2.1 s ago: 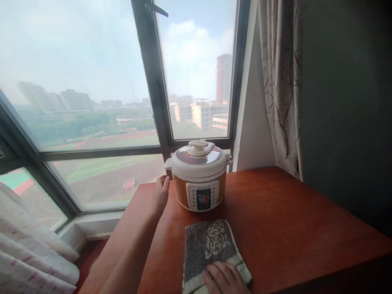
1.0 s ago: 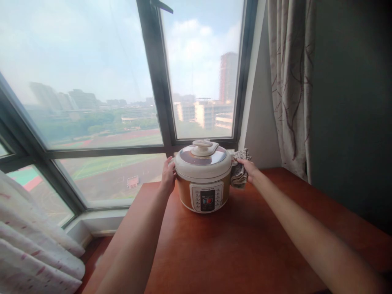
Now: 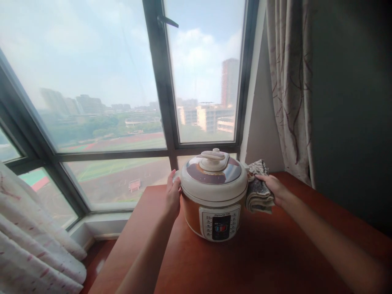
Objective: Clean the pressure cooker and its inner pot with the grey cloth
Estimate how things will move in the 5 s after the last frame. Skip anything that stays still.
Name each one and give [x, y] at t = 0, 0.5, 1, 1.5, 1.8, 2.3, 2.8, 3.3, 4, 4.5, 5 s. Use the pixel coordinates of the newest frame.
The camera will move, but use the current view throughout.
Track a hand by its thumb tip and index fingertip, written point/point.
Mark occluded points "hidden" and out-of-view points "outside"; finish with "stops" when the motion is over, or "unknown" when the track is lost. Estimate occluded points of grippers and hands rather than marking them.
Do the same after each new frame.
grey patterned cloth: [258, 188] [235, 139] [216, 162] [210, 161] [208, 161] [209, 162] [212, 163] [220, 162] [223, 162] [228, 159] [229, 157]
right hand: [254, 177]/[255, 177] [236, 139]/[234, 138] [209, 154]/[204, 148] [195, 162]/[200, 152] [196, 160]/[198, 152] [201, 162]/[198, 153] [204, 163]/[205, 146] [218, 165]/[212, 146] [224, 166]/[219, 147] [224, 164]/[221, 151] [227, 160]/[226, 147]

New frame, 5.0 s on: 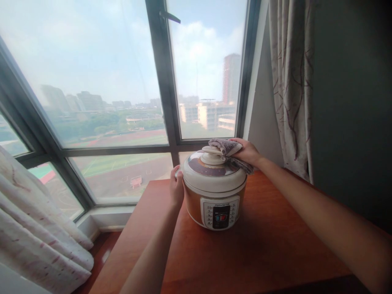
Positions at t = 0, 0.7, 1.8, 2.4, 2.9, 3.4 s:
grey patterned cloth: [229, 152] [226, 146] [215, 159] [209, 158] [199, 160] [193, 173]
right hand: [227, 154]/[227, 142] [221, 148]/[223, 145] [209, 156]/[209, 142] [199, 158]/[199, 151] [192, 161]/[189, 154] [196, 191]/[186, 170]

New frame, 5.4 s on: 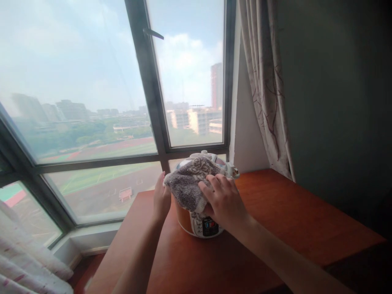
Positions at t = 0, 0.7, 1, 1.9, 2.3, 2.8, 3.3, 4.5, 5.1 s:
grey patterned cloth: [193, 181] [196, 181] [191, 171] [223, 171] [216, 156] [223, 165] [209, 155] [196, 151] [208, 153]
left hand: [169, 179]/[169, 172] [174, 176]/[181, 166] [164, 170]/[165, 164] [203, 189]/[205, 177] [203, 189]/[205, 178] unknown
right hand: [204, 202]/[198, 184] [195, 187]/[195, 179] [165, 184]/[165, 178] [225, 170]/[225, 165] [210, 151]/[210, 150] [221, 165]/[223, 159] [203, 154]/[201, 151] [197, 151]/[197, 150] [204, 154]/[209, 152]

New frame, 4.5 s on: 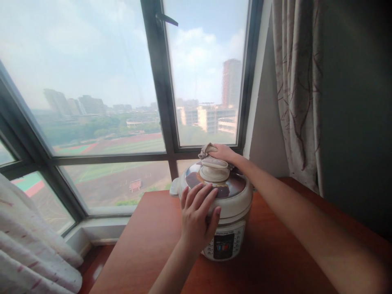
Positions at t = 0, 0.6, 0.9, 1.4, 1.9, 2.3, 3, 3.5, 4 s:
grey patterned cloth: [208, 153] [221, 156] [239, 169] [231, 163] [192, 163] [185, 173] [192, 180] [192, 173] [192, 167]
left hand: [215, 208]/[218, 191] [215, 207]/[218, 191] [216, 206]/[218, 191] [216, 208]/[218, 191] [217, 208]/[219, 191] [171, 191]/[176, 180] [196, 188]/[185, 171] unknown
right hand: [209, 154]/[209, 152] [217, 157]/[223, 155] [241, 176]/[240, 170] [222, 160]/[218, 160] [197, 166]/[193, 166] [191, 173]/[182, 179] [212, 166]/[210, 163] stops

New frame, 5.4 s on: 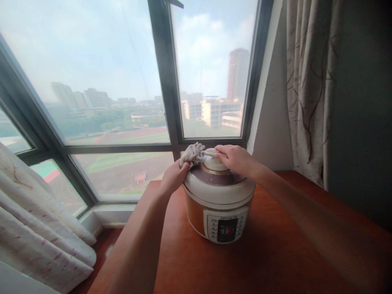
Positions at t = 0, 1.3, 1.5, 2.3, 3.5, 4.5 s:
grey patterned cloth: [193, 155] [204, 178] [202, 183] [227, 184] [215, 183] [249, 166]
left hand: [189, 162]/[191, 162] [217, 206]/[209, 177] [180, 189]/[181, 176] [180, 183]/[181, 174] [185, 175]/[182, 168] [197, 172]/[191, 163]
right hand: [216, 154]/[215, 153] [221, 197]/[207, 177] [203, 205]/[204, 177] [232, 202]/[222, 182] [205, 207]/[203, 181] [239, 150]/[239, 147]

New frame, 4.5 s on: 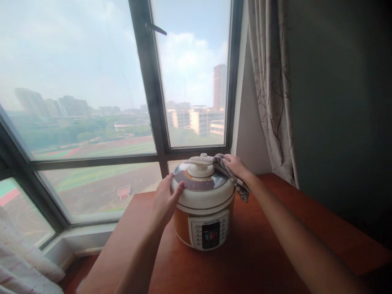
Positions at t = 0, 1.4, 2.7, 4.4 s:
grey patterned cloth: [230, 172] [234, 171] [222, 174] [237, 174]
right hand: [221, 158]/[221, 156] [221, 156]/[222, 161] [219, 181]/[221, 169] [215, 163]/[217, 166]

